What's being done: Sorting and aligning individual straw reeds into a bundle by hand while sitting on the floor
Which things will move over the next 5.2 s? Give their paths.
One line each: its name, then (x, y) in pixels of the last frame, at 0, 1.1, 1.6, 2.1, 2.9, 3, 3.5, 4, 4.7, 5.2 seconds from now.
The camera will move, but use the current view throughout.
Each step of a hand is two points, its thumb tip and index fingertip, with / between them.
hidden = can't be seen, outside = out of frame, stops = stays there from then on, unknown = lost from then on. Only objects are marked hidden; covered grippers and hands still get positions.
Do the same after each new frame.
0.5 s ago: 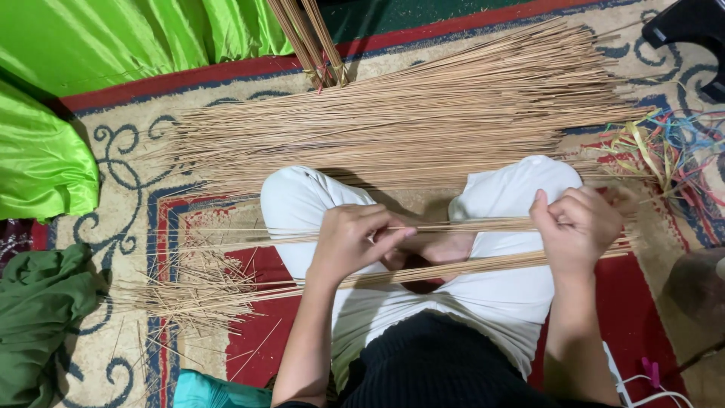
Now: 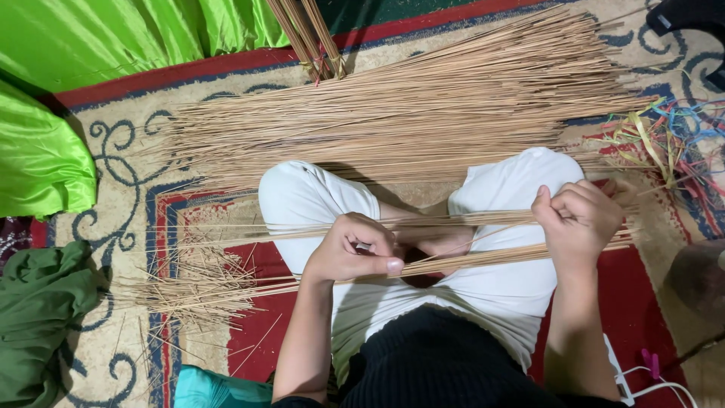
single thin straw reed: hidden (427, 190) (434, 202) (432, 183) (445, 185) (441, 185) (439, 177) (431, 188) (426, 185) (415, 175)
left hand: (404, 266)/(391, 273) (353, 175)/(367, 176) (430, 206)/(445, 191) (335, 170)/(361, 171) (406, 185)/(417, 186) (403, 184)/(418, 188) (366, 176)/(385, 175) (416, 189)/(426, 184) (395, 186)/(414, 180) (342, 172)/(361, 169)
right hand: (546, 185)/(563, 226) (557, 170)/(569, 214) (522, 168)/(538, 214) (497, 188)/(504, 187) (526, 181)/(531, 166) (529, 178)/(539, 169) (552, 170)/(576, 166) (506, 183)/(526, 176) (518, 189)/(526, 188) (551, 176)/(555, 172)

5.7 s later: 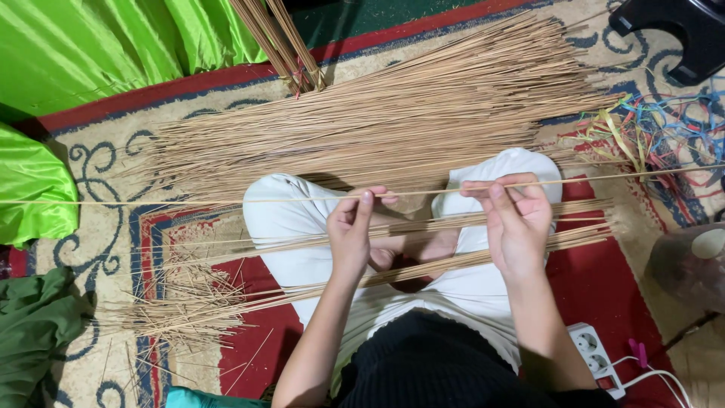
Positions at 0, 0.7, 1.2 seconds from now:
right hand: (494, 186)/(500, 182) (518, 182)/(499, 181) (511, 186)/(488, 188)

